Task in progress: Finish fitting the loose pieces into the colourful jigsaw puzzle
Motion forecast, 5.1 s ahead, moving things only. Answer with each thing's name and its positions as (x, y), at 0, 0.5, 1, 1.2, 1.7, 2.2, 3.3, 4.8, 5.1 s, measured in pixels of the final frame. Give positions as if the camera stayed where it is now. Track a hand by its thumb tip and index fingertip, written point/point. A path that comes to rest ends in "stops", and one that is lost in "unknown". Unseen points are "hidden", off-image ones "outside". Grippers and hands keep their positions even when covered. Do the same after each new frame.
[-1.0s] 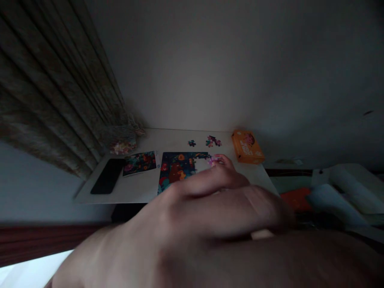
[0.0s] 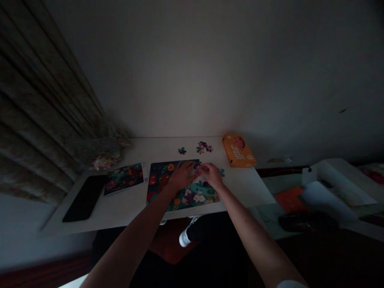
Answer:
teal and pink puzzle piece: (200, 150) (200, 150) (200, 150) (200, 150) (199, 150) (201, 152) (204, 173) (200, 176) (200, 175)
left hand: (196, 175)/(197, 165) (196, 174)/(197, 167) (196, 174)/(199, 170) (196, 174)/(198, 170) (195, 173)/(198, 170) (194, 174)/(196, 170) (186, 181)/(189, 174) (196, 184)/(201, 177) (195, 181)/(199, 173)
right hand: (200, 170)/(199, 167) (199, 173)/(196, 169) (209, 162)/(207, 161) (205, 150)/(204, 148) (199, 155)/(198, 147) (197, 155)/(198, 147) (205, 174)/(206, 170) (200, 177)/(197, 175) (201, 179)/(195, 175)

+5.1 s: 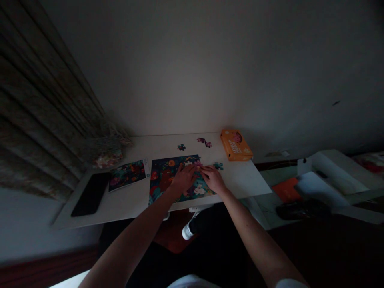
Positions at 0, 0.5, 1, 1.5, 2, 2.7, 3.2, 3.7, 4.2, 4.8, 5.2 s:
dark purple puzzle piece: (201, 140) (201, 140) (201, 140) (201, 140) (200, 141) (213, 165) (210, 169) (207, 169) stops
left hand: (195, 175)/(198, 168) (196, 175)/(199, 168) (200, 182)/(200, 168) (201, 183)/(200, 172) (201, 183)/(200, 174) (200, 182)/(203, 173) (209, 189)/(210, 180) (211, 190)/(207, 177) stops
right hand: (200, 173)/(195, 169) (200, 174)/(195, 171) (201, 169)/(198, 170) (198, 142)/(198, 138) (196, 143)/(197, 141) (211, 160)/(213, 157) (209, 166)/(210, 165) (205, 170)/(206, 168) (206, 171)/(204, 170) stops

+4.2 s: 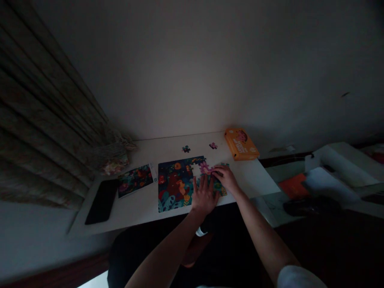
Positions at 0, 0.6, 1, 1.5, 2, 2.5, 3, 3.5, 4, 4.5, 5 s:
dark purple puzzle piece: (212, 170) (215, 175) (216, 174) stops
pink and purple puzzle piece: (213, 146) (213, 146) (213, 146) (213, 146) (213, 146) (215, 150) (231, 175) (222, 167) (212, 163) (211, 165) (213, 169)
left hand: (219, 191)/(212, 178) (217, 189)/(213, 177) (216, 190)/(213, 178) (217, 189)/(213, 178) (216, 189)/(212, 179) (217, 190)/(213, 178) (216, 187)/(213, 179) (215, 179)/(213, 170) (215, 179)/(213, 171) (215, 178)/(213, 170) (211, 178)/(209, 176)
right hand: (213, 172)/(210, 171) (212, 172)/(210, 172) (213, 172)/(210, 173) (223, 162)/(220, 163) (210, 147)/(215, 146) (212, 151)/(215, 149) (227, 174)/(230, 171) (220, 164)/(223, 161) (210, 162)/(207, 160) (211, 163)/(208, 162) (211, 175)/(206, 168)

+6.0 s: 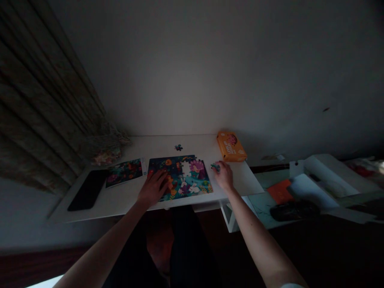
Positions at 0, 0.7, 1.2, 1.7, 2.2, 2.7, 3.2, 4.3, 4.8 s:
turquoise puzzle piece: (215, 167) (221, 171) (222, 170) (226, 170) (222, 171) (220, 169) (220, 168) (212, 166) hidden
left hand: (166, 183)/(169, 174) (165, 184)/(168, 179) (174, 187)/(179, 183) (180, 189)/(177, 177) (189, 187)/(186, 175) (172, 191)/(171, 179) (167, 192)/(168, 180) (181, 176)/(182, 167) (181, 176)/(182, 167)
right hand: (214, 168)/(213, 163) (218, 172)/(219, 170) (221, 171)/(223, 170) (225, 170)/(226, 169) (220, 172)/(221, 170) (219, 172)/(221, 168) (219, 172)/(221, 168) (211, 168)/(214, 166) (213, 159)/(218, 157)

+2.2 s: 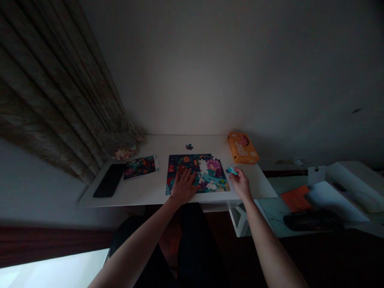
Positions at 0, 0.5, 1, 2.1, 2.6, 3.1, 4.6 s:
turquoise puzzle piece: (232, 171) (230, 170) (230, 169) (222, 166) hidden hidden hidden
orange puzzle box: (242, 148) (242, 148) (242, 148) (242, 148) (242, 148) (242, 146) (236, 154)
left hand: (198, 185)/(196, 173) (182, 188)/(182, 176) (177, 188)/(179, 177) (191, 174)/(192, 166) (191, 174)/(192, 166) (190, 174)/(192, 166) (184, 178)/(185, 172)
right hand: (230, 173)/(231, 170) (229, 172)/(231, 169) (229, 172)/(231, 169) (221, 168)/(224, 166) (223, 159)/(228, 158) (257, 146)/(257, 148) (233, 155)/(231, 154)

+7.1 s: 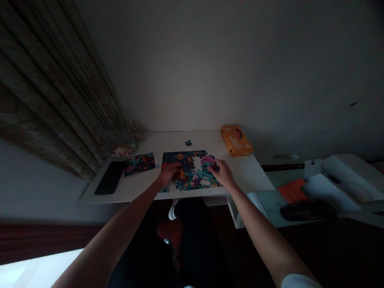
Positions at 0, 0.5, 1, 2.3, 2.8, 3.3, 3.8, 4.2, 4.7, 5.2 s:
dark blue corner puzzle piece: (217, 167) (213, 170) (213, 170) (226, 167) (227, 162) (227, 161) (217, 155) (210, 150) stops
left hand: (176, 168)/(182, 166) (184, 189)/(188, 180) (175, 189)/(179, 184) (177, 189)/(183, 185) (192, 182)/(195, 178) (197, 182)/(197, 175) (205, 187)/(207, 177) stops
right hand: (209, 166)/(213, 161) (204, 172)/(209, 165) (205, 171)/(209, 165) (226, 161)/(225, 164) (226, 164)/(228, 160) (225, 163)/(229, 162) (217, 155)/(218, 153) (209, 152)/(209, 150) (210, 152)/(207, 153) (204, 161)/(206, 155)

